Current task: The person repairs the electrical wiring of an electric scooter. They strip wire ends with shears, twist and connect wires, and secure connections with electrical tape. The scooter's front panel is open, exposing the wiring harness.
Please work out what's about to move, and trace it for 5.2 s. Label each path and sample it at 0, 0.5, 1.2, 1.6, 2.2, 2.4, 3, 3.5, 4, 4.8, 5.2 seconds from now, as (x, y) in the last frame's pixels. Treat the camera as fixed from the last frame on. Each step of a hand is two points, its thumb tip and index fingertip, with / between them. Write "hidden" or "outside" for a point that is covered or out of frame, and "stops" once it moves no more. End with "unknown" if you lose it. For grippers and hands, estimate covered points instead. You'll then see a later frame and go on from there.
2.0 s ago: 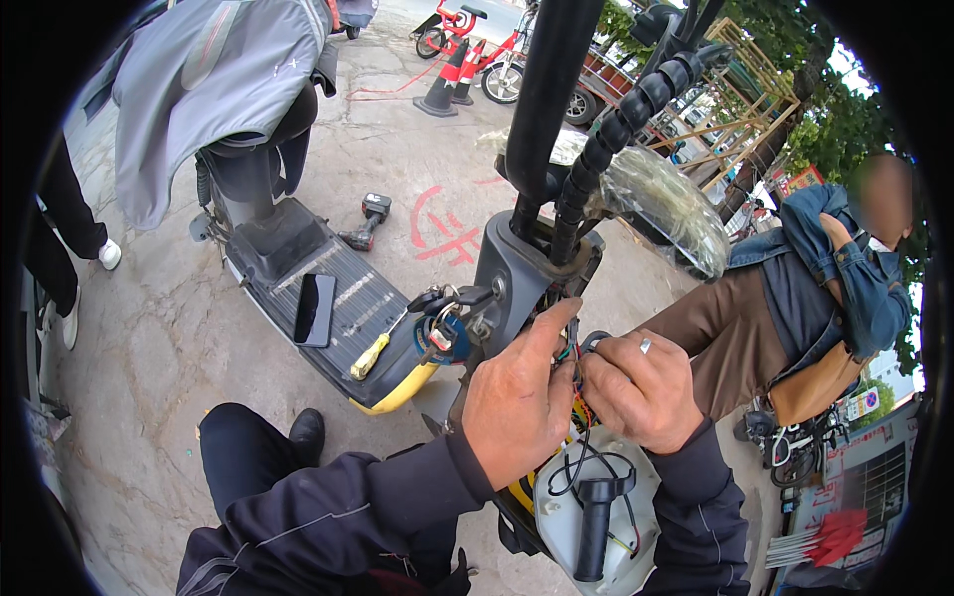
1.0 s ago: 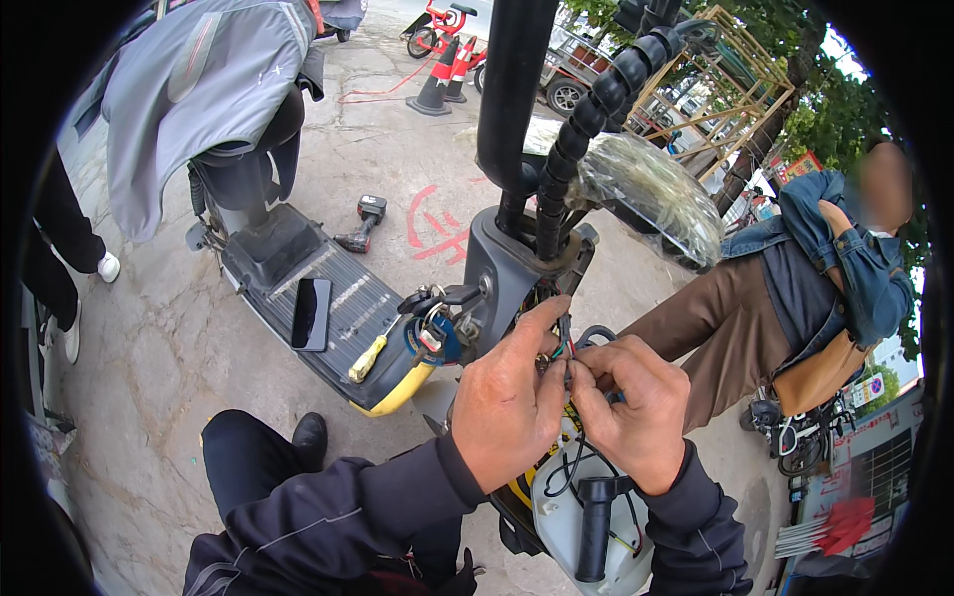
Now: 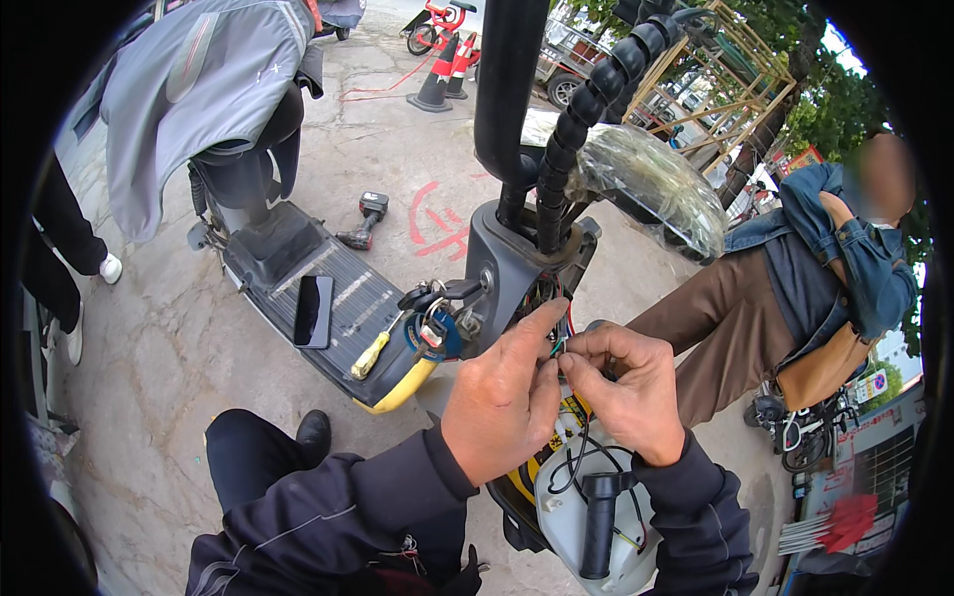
black throttle grip with cable: (598, 523) (598, 523) (598, 523) (598, 523) (598, 523) (598, 523) (597, 520) (597, 517) (799, 549) outside hidden
bundle of colored scooter wires with white connector: (560, 349) (561, 349) (543, 377) (549, 384) stops
left hand: (546, 366)/(553, 300) (544, 365)/(554, 300) (497, 373)/(523, 318) (523, 385)/(544, 373) (536, 381)/(546, 375) (529, 377)/(538, 373) (527, 387)/(535, 381) (520, 383)/(531, 380) (516, 374)/(522, 366) (473, 309)/(476, 284) (334, 150)/(350, 146)
right hand: (564, 364)/(564, 357) (566, 358)/(565, 357) (625, 353)/(617, 347) (565, 403)/(577, 392) (579, 394)/(579, 391) (606, 388)/(608, 391) (590, 507)/(619, 489) (587, 505)/(622, 455) (772, 555)/(817, 528) (439, 592)/outside (465, 564)/(473, 568)

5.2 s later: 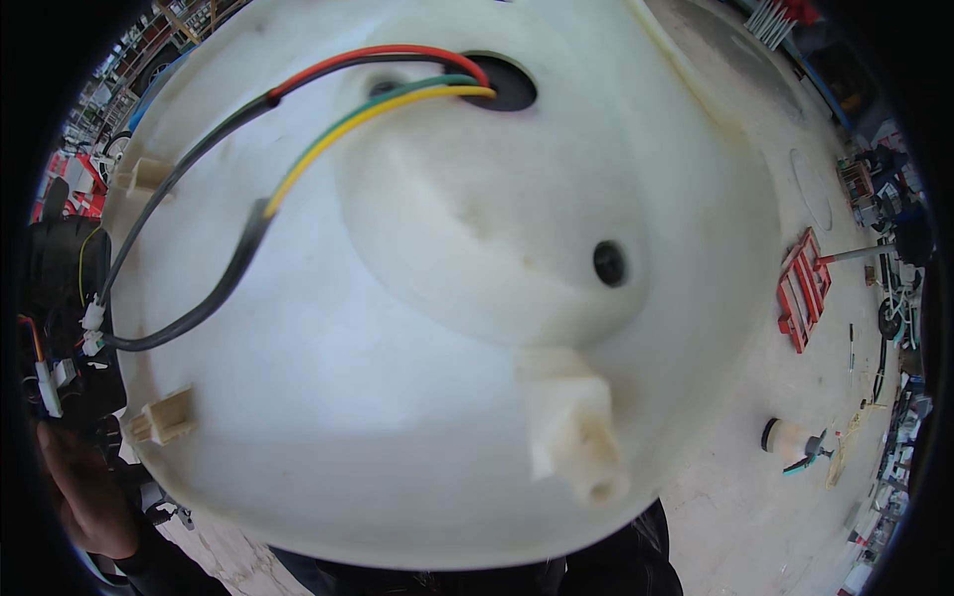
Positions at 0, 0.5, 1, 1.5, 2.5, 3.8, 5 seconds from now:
small roll of black electrical tape: hidden (579, 339) (568, 388) (552, 447) (430, 399) (436, 411) (430, 402)
right hand: (575, 349)/(585, 342) (590, 355)/(593, 349) (567, 349)/(567, 346) outside/(553, 593) outside outside outside

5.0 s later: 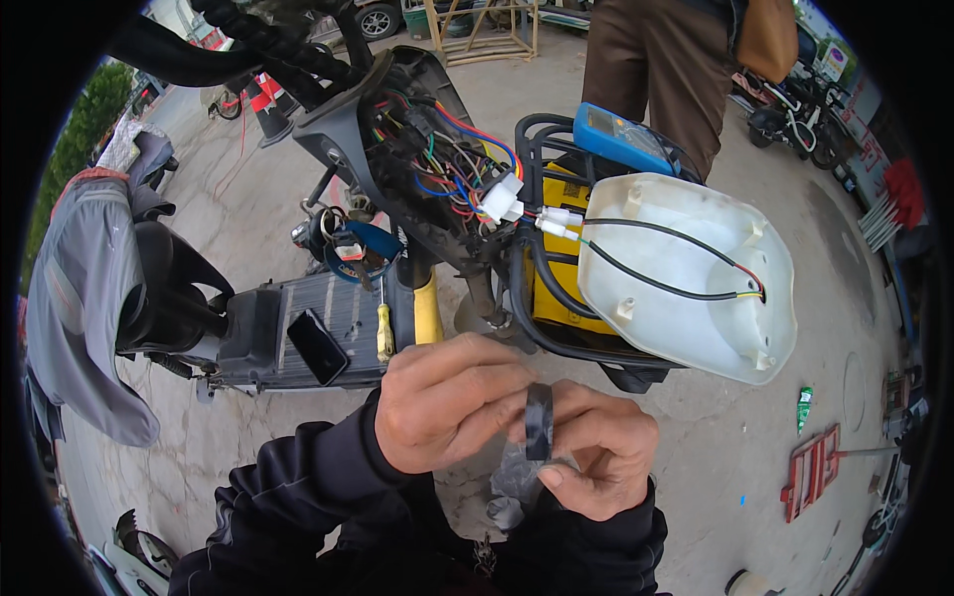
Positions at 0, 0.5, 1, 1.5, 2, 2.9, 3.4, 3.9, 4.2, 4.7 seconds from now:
small roll of black electrical tape: (538, 420) (537, 402) (541, 402) (541, 398) (523, 393) (521, 410) (540, 415) (540, 409) (520, 396) (508, 358)
left hand: (515, 399)/(527, 374) (512, 386)/(496, 379) (504, 417)/(523, 384) (511, 415)/(521, 392) (497, 404)/(498, 387) (497, 402)/(499, 400) (471, 363)/(478, 375) (458, 347)/(461, 366) (455, 353)/(460, 367) (430, 344)/(441, 350)
right hand: (530, 467)/(540, 454) (534, 432)/(527, 408) (551, 418)/(573, 346) (542, 412)/(583, 337) (530, 404)/(568, 332) (520, 424)/(546, 350) (536, 420)/(563, 354) (534, 418)/(556, 358) (505, 422)/(523, 381) (508, 410)/(533, 368)

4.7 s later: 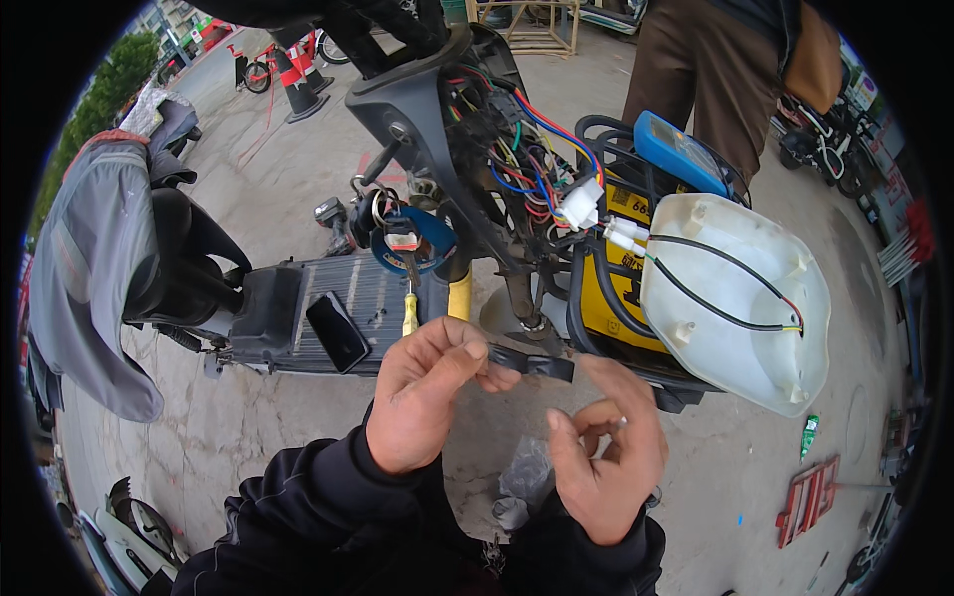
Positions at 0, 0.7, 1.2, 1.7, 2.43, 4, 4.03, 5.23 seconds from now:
small roll of black electrical tape: (556, 368) (541, 380) (536, 400) (528, 417) (483, 429) hidden hidden hidden
strip of black electrical tape: hidden hidden hidden hidden hidden (620, 427) (617, 427) (669, 332)
left hand: (476, 347)/(485, 353) (463, 381)/(478, 385) (487, 447)/(490, 376) (492, 417)/(499, 399) (471, 418)/(469, 417) (614, 426)/(617, 422) (613, 430)/(614, 429) (657, 352)/(655, 336)
right hand: (549, 421)/(581, 381) (515, 414)/(523, 393) (527, 431)/(532, 413) (523, 431)/(530, 422) (486, 437)/(500, 442) (677, 454)/(682, 450) (684, 446)/(691, 441) (702, 349)/(688, 285)

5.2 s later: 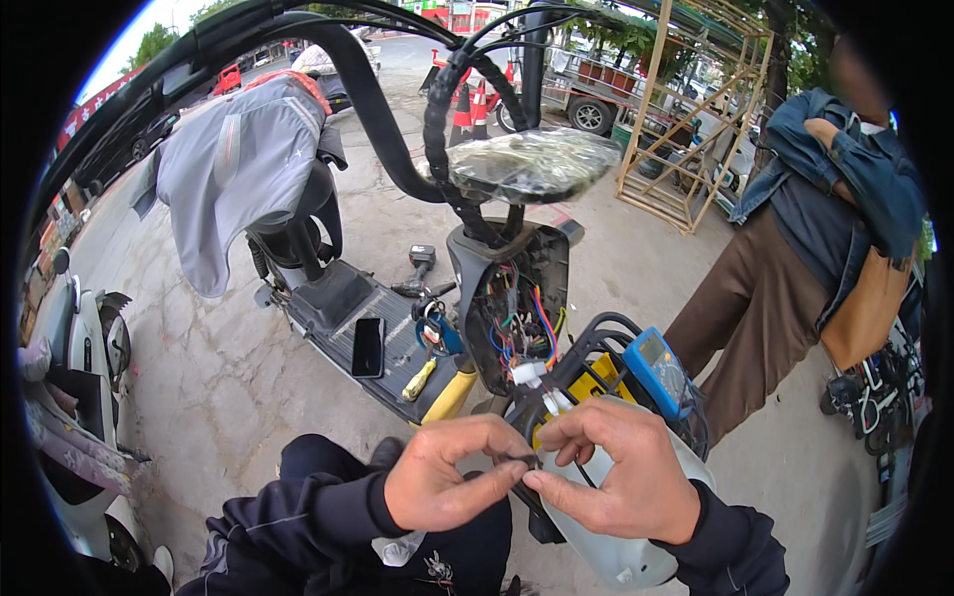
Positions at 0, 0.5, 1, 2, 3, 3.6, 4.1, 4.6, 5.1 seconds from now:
strip of black electrical tape: (526, 462) (537, 443) (568, 349) (546, 342) (542, 340) (543, 340) (545, 334) (550, 330) (556, 323)
bundle of colored scooter wires with white connector: (522, 358) (522, 358) (522, 358) (532, 338) (526, 331) (528, 328) (535, 323) (540, 321) (542, 320)
left hand: (517, 471)/(521, 461) (531, 455)/(540, 442) (503, 414)/(509, 365) (530, 397)/(536, 352) (533, 407)/(532, 343) (538, 372)/(548, 341) (537, 341)/(552, 333) (543, 332)/(551, 331) (544, 321)/(547, 328)
right hand: (534, 479)/(550, 443) (556, 443)/(564, 433) (577, 349)/(580, 347) (552, 332)/(564, 334) (550, 337)/(561, 337) (548, 336)/(561, 335) (550, 336)/(558, 336) (558, 333)/(572, 337) (550, 326)/(562, 310)

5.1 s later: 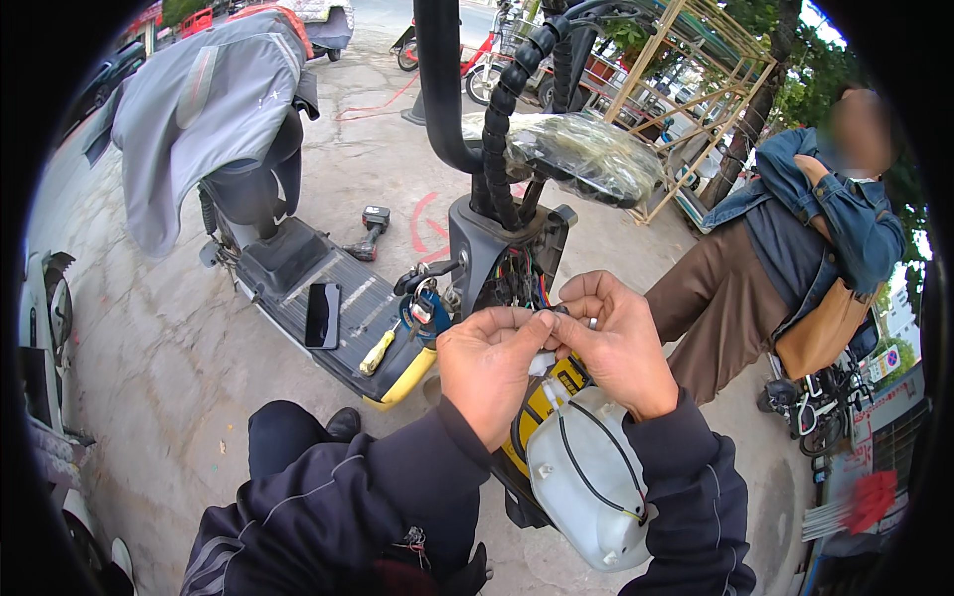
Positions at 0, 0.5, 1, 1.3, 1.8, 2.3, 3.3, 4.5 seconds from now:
strip of black electrical tape: (555, 313) (540, 321) (536, 330) (546, 322) (551, 332) (553, 314) (548, 323) (536, 322)
left hand: (547, 311)/(546, 317) (534, 305)/(531, 313) (511, 316)/(548, 324) (508, 334)/(554, 327) (541, 345)/(546, 317) (535, 340)/(537, 321) (516, 346)/(532, 328) (502, 351)/(535, 322)
right hand: (549, 315)/(559, 299) (559, 330)/(557, 320) (550, 325)/(550, 320) (553, 325)/(551, 323) (561, 329)/(556, 325) (559, 326)/(560, 325) (558, 319)/(556, 326) (543, 323)/(539, 325)

